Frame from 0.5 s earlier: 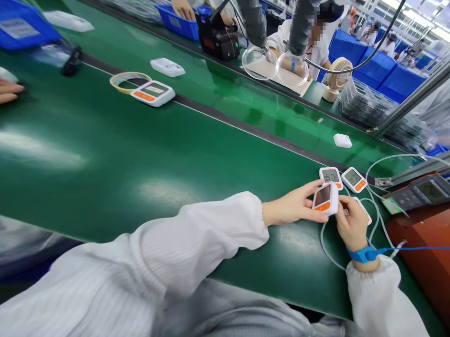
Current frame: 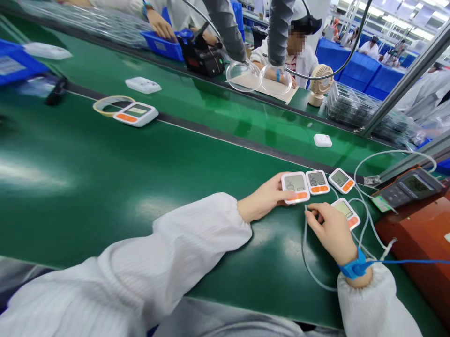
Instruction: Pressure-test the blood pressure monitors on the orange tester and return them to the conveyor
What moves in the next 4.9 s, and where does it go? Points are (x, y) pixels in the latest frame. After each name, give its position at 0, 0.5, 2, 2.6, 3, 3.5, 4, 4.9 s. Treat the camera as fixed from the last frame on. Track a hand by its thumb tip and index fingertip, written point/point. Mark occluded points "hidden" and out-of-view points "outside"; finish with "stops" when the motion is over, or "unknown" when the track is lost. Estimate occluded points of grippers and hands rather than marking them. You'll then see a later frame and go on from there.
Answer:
white and orange blood pressure monitor: (295, 187) (285, 172) hidden (275, 167) stops
white and orange blood pressure monitor: (347, 213) (338, 216) (289, 171) (271, 166) (257, 157) stops
white and orange blood pressure monitor: (317, 182) (317, 182) (317, 182) (319, 182) (320, 187) (303, 188) (300, 183) (294, 179)
translucent air tube: (307, 262) (298, 254) stops
translucent air tube: (369, 215) (369, 215) (369, 215) (369, 215) (369, 215) (369, 215) (369, 215) (374, 227)
left hand: (300, 195)/(298, 177) (283, 179)/(279, 163) (289, 178)/(292, 173) (272, 167)/(269, 167) (302, 196)/(296, 203) (301, 190)/(302, 194) (299, 196)/(301, 180) (288, 177)/(290, 179)
right hand: (311, 211)/(309, 211) (329, 215)/(340, 198) (303, 220)/(298, 215) (318, 184)/(330, 179) (322, 187)/(325, 183) (310, 197)/(312, 182) (306, 199)/(305, 200) (334, 186)/(353, 174)

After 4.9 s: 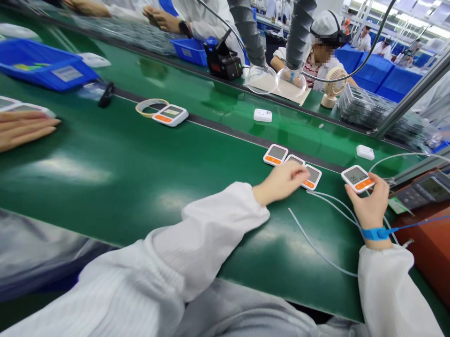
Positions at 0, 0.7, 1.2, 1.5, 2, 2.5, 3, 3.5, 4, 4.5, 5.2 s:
white and orange blood pressure monitor: (295, 163) (295, 163) (295, 163) (295, 163) (295, 163) (295, 163) (295, 163) (331, 152) (357, 133) (444, 129) (444, 129)
white and orange blood pressure monitor: (276, 154) (276, 154) (276, 154) (276, 154) (282, 155) (290, 127) (304, 113) stops
white and orange blood pressure monitor: (311, 177) (309, 176) (309, 176) (309, 176) (309, 176) (309, 176) (309, 176) (336, 158) (351, 138) (347, 127) (347, 127)
white and orange blood pressure monitor: (357, 179) (321, 196) (281, 144) (256, 142) (267, 145) (277, 121) (292, 107) stops
translucent air tube: (389, 226) (375, 221) (368, 214) (367, 219) stops
left hand: (307, 175)/(307, 176) (327, 205)/(324, 197) (284, 155)/(275, 135) (253, 139)/(252, 140) (280, 166)/(278, 148) (285, 141)/(285, 126) (313, 153)/(302, 144) (327, 171)/(323, 152) (340, 144)/(329, 134) (293, 158)/(289, 150) (293, 158)/(291, 149)
right hand: (348, 185)/(367, 174) (330, 197)/(318, 194) (322, 193)/(322, 195) (322, 196)/(321, 199) (321, 196)/(320, 199) (320, 200)/(318, 200) (320, 199)/(317, 201) (318, 196)/(317, 198) stops

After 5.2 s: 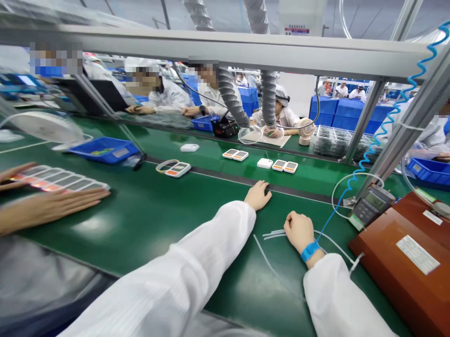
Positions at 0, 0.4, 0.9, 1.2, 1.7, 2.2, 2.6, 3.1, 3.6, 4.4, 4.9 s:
white and orange blood pressure monitor: hidden hidden (109, 188) (109, 188) (109, 188) (109, 188) (109, 188) (109, 188) (109, 188) (162, 219) (211, 199)
white and orange blood pressure monitor: hidden hidden hidden (98, 184) (98, 184) (98, 184) (98, 184) (98, 184) (98, 184) (155, 211) (215, 198)
white and orange blood pressure monitor: hidden hidden hidden hidden hidden (139, 204) (139, 204) (139, 204) (139, 204) (142, 206) (202, 194)
white and orange blood pressure monitor: hidden hidden hidden hidden hidden (124, 199) (124, 199) (124, 199) (124, 199) (122, 204) (186, 192)
left hand: (270, 191)/(270, 184) (270, 191)/(270, 184) (270, 191)/(270, 184) (271, 190)/(271, 183) (270, 190)/(271, 183) (271, 190)/(271, 183) (270, 191)/(271, 185) (270, 191)/(271, 185) (271, 192)/(270, 187) (165, 217)/(149, 198) (229, 204)/(219, 192)
right hand: (290, 221)/(289, 222) (289, 221)/(287, 222) (289, 220)/(288, 221) (290, 220)/(289, 221) (289, 221)/(288, 222) (289, 222)/(288, 221) (289, 222)/(288, 223) (288, 222)/(289, 225) (287, 223)/(289, 227) (290, 238)/(295, 232) (287, 234)/(294, 238)

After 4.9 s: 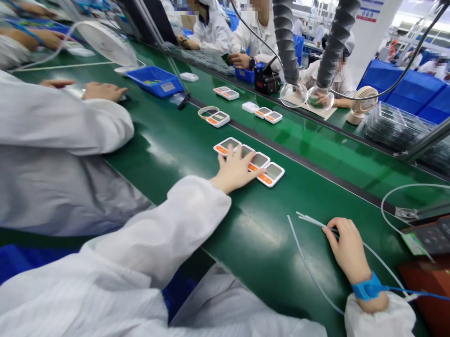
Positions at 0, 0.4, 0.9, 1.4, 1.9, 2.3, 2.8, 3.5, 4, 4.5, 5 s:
white and orange blood pressure monitor: (271, 174) (327, 179) (332, 205) (332, 210) (333, 212) (333, 213) stops
translucent air tube: (376, 256) (377, 257) (384, 265) (383, 264) stops
left hand: (265, 171)/(256, 154) (318, 197)/(321, 179) (338, 199)/(342, 199) (341, 206)/(345, 206) (343, 207)/(346, 206) stops
right hand: (324, 225)/(328, 230) (346, 223)/(342, 207) (339, 223)/(338, 222) (341, 223)/(340, 225) (340, 225)/(339, 226) (343, 224)/(340, 227) (344, 223)/(342, 226) (343, 224)/(341, 227) (341, 225)/(338, 227) (341, 224)/(340, 227) (341, 225)/(341, 224)

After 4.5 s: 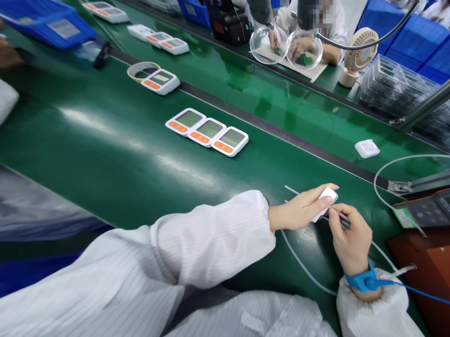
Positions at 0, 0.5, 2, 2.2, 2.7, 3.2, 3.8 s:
white and orange blood pressure monitor: (324, 203) (324, 204) (346, 187) (345, 194) (339, 196) stops
translucent air tube: (378, 248) (380, 252) (383, 234) (381, 230) stops
left hand: (334, 197)/(339, 190) (332, 196)/(336, 190) (370, 224)/(376, 218) (339, 201)/(338, 184) (339, 208)/(345, 187) (336, 208)/(342, 187) (336, 208)/(341, 188)
right hand: (332, 210)/(330, 213) (332, 211)/(332, 211) (345, 200)/(343, 188) (352, 199)/(350, 187) (343, 201)/(345, 187) (339, 202)/(344, 188) (339, 202)/(344, 188)

